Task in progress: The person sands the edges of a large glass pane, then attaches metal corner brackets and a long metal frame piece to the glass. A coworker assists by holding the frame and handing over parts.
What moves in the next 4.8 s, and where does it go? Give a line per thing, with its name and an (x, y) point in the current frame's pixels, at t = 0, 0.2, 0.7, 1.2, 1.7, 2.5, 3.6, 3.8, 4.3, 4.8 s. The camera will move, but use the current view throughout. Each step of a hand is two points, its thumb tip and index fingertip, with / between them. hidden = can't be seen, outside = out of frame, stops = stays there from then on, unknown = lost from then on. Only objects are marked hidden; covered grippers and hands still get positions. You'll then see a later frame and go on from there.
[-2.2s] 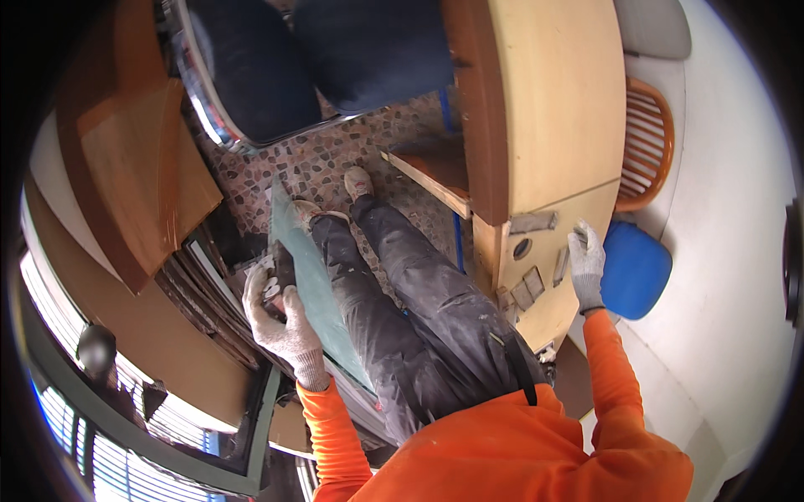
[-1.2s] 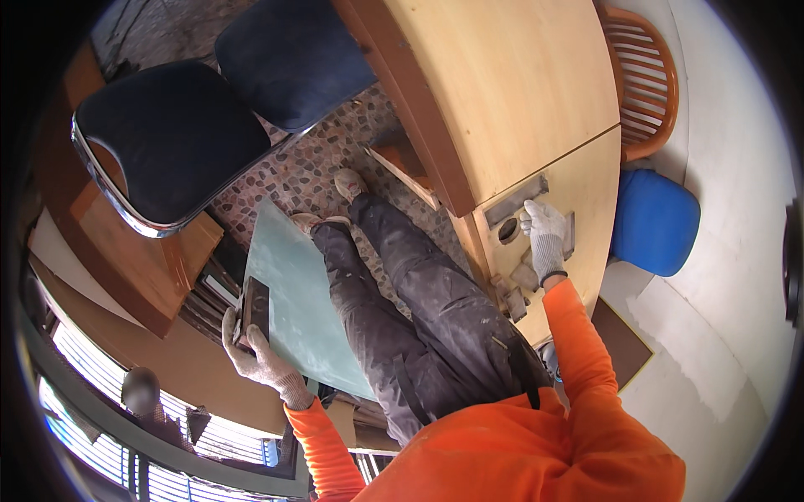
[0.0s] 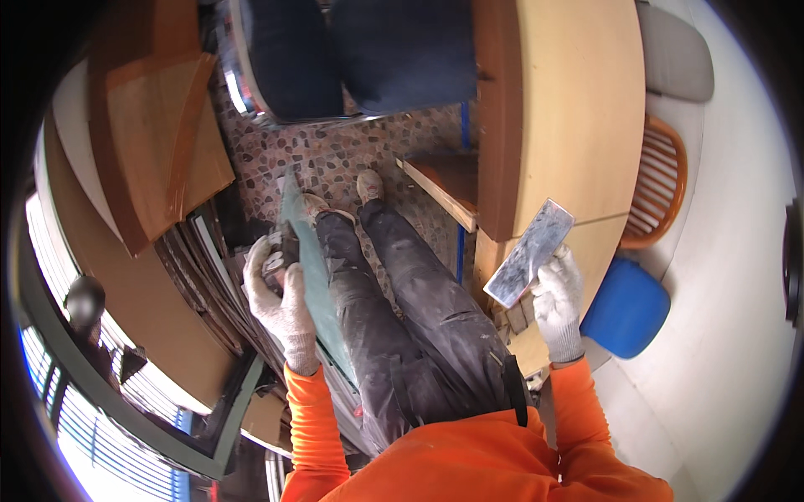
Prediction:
large frosted glass pane with logo: (317, 289) (333, 323) (307, 321) (307, 321) (314, 316) (317, 313) (329, 325) stops
shiny metal cover plate: (529, 254) (454, 262) (266, 343) (241, 322) (273, 266) (265, 267) (252, 246) (266, 255) (276, 264) (283, 261)
left hand: (288, 269)/(261, 241) (294, 272)/(267, 243) (277, 339)/(301, 291) (264, 299)/(272, 275) (291, 233)/(297, 221) (289, 229)/(295, 216) (289, 223)/(306, 212) (295, 223)/(307, 211) (301, 227)/(307, 218) (301, 227)/(304, 211)
right hand: (547, 269)/(545, 240) (492, 278)/(492, 236) (333, 332)/(365, 317) (324, 340)/(318, 316) (343, 293)/(337, 250) (315, 282)/(300, 243) (244, 251)/(246, 234) (270, 254)/(264, 241) (319, 275)/(301, 251) (332, 271)/(295, 233)

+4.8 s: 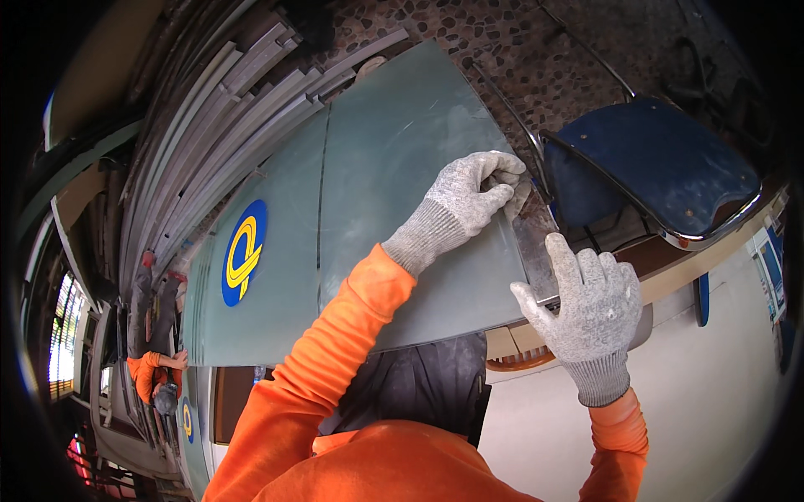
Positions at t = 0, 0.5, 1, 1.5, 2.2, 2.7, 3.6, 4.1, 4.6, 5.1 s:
large frosted glass pane with logo: (319, 226) (319, 226) (319, 226) (324, 231) (332, 216) (330, 284) (328, 283) (328, 285) (324, 293) (316, 287)
shiny metal cover plate: (535, 245) (537, 243) (537, 254) (527, 246) (525, 247) (535, 261) (534, 261) (537, 268) (533, 273) (521, 269)
left hand: (509, 190)/(514, 175) (510, 190)/(516, 178) (528, 225)/(516, 180) (507, 284)/(522, 177) (509, 298)/(526, 181) (490, 315)/(515, 173) (494, 311)/(502, 165) (489, 315)/(505, 167) (489, 309)/(516, 174) (478, 293)/(514, 172)
right hand: (521, 289)/(558, 241) (532, 286)/(561, 249) (550, 311)/(555, 273) (525, 309)/(540, 279) (523, 309)/(539, 286) (597, 298)/(548, 278) (601, 276)/(555, 223) (612, 312)/(548, 252) (582, 308)/(546, 281) (570, 289)/(539, 276)

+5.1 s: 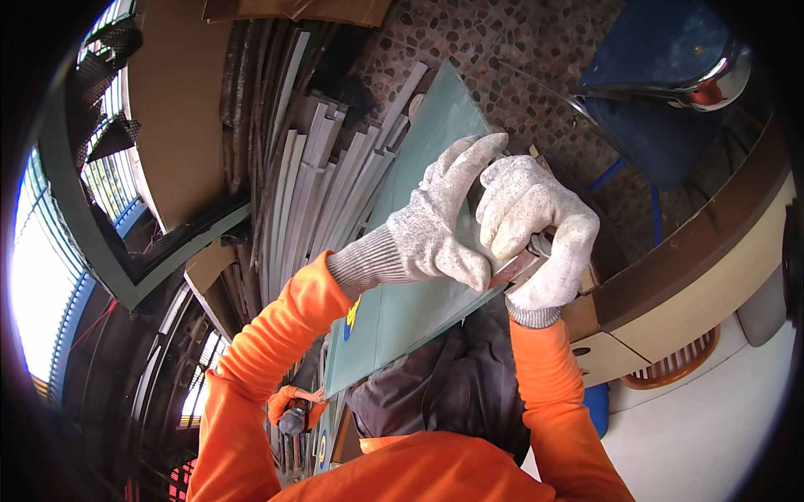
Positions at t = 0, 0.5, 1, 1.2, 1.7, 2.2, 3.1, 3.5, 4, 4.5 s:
large frosted glass pane with logo: (383, 307) (369, 247) (335, 238) (331, 240) (312, 288) (317, 297) (333, 321) (332, 325) (337, 333) (344, 321)
shiny metal cover plate: (496, 241) (490, 213) (506, 199) (505, 199) (452, 193) (464, 175) (460, 180) hidden hidden hidden
left hand: (488, 284)/(498, 143) (492, 287)/(468, 147) (464, 152)/(475, 132) (443, 151)/(445, 130) (470, 302)/(446, 239) (475, 274)/(452, 218) (422, 301)/(396, 283) (415, 288)/(394, 275) (403, 272)/(394, 264) (399, 261)/(385, 254)
right hand: (517, 241)/(506, 240) (571, 192)/(527, 138) (620, 171)/(585, 138) (621, 185)/(599, 133) (539, 261)/(468, 210) (543, 225)/(472, 191) (380, 174)/(399, 100) (459, 227)/(412, 203) (443, 201)/(410, 189) (434, 189)/(404, 167)

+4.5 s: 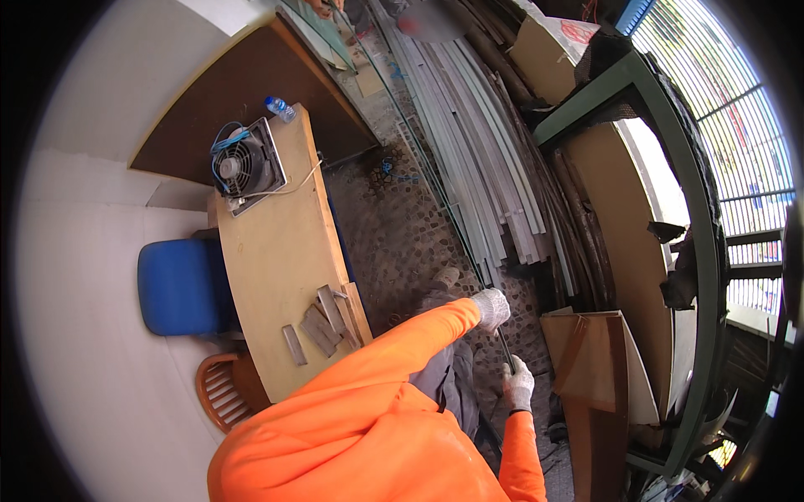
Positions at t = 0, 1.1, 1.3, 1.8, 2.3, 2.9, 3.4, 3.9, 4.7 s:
large frosted glass pane with logo: (440, 195) (425, 188) (424, 188) (420, 165) (409, 130) (428, 166) (420, 156) (416, 154) (412, 153)
left hand: (490, 334)/(490, 318) (395, 336)/(385, 326) (384, 363)/(376, 358) (375, 356)/(368, 354) (364, 347)/(358, 344) (368, 355)/(362, 348) (378, 351)/(373, 345) stops
right hand: (504, 366)/(514, 355) (496, 287)/(502, 285) (493, 284)/(500, 286) (485, 286)/(491, 285) (473, 286)/(479, 287) (465, 289)/(472, 284) (470, 287)/(475, 285) (475, 285)/(479, 281) (463, 287)/(469, 284)

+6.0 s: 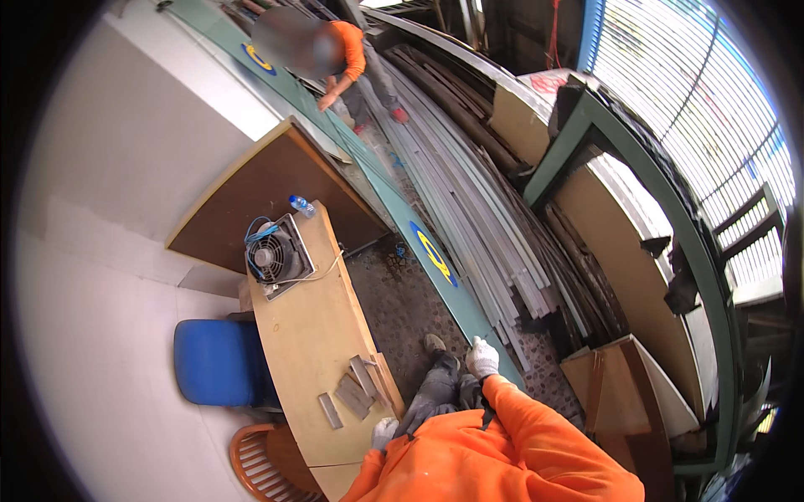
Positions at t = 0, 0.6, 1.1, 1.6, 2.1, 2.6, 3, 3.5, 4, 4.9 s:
large frosted glass pane with logo: (430, 254) (432, 259) (427, 257) (434, 262) (449, 294) (415, 251) (406, 269) stops
shiny metal cover plate: (349, 403) (349, 403) (349, 403) (349, 403) (349, 403) (349, 403) (349, 403) (349, 403) (348, 397) (325, 367)
shiny metal cover plate: (358, 393) (358, 393) (358, 393) (358, 393) (358, 393) (358, 393) (358, 393) (358, 393) (358, 393) (331, 361)
left hand: (398, 425)/(396, 420) (395, 408)/(392, 403) (387, 398)/(385, 394) (371, 356)/(372, 357) (380, 332)/(379, 335) (378, 362)/(380, 358) (387, 406)/(385, 406) (371, 411)/(366, 416) (368, 391)/(363, 396) (336, 359)/(335, 361)
right hand: (468, 350)/(473, 345) (463, 351)/(468, 345) (466, 353)/(472, 345) (459, 352)/(462, 349) (454, 352)/(455, 344) (462, 359)/(468, 356) (476, 359)/(482, 354) (481, 359)/(486, 353) (485, 358)/(491, 354) (477, 361)/(486, 356)

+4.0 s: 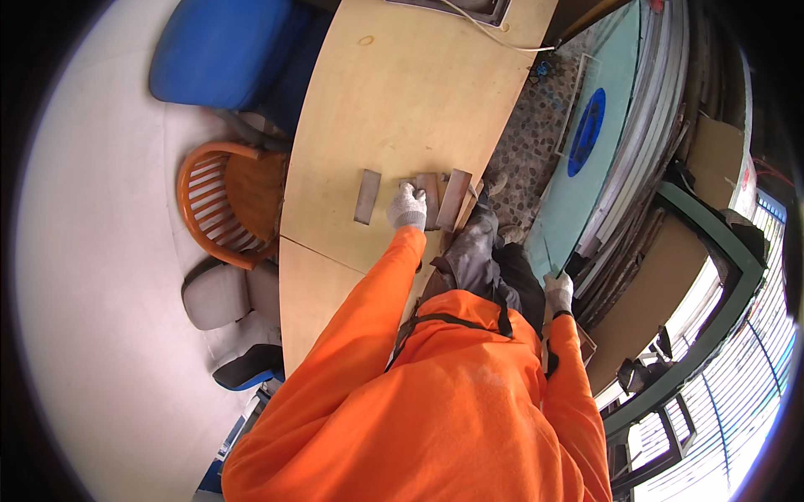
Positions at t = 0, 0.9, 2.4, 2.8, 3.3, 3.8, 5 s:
large frosted glass pane with logo: (585, 141) (591, 146) (635, 147) stops
shiny metal cover plate: (410, 195) (417, 145) (572, 210) (573, 207) (571, 202) (575, 205) (581, 200)
shiny metal cover plate: (428, 201) (434, 146) (584, 217) (596, 219) (587, 217) (587, 218) (595, 218)
left hand: (424, 192)/(413, 191) (425, 133)/(419, 131) (560, 195)/(566, 193) (551, 173)/(557, 183) (548, 184)/(555, 187) (551, 184)/(557, 185) (556, 160)/(574, 175)
right hand: (549, 276)/(552, 274) (545, 276)/(551, 275) (570, 211)/(562, 203) (572, 210)/(571, 203) (578, 218)/(571, 205) (582, 217)/(574, 199) (588, 212)/(576, 190)

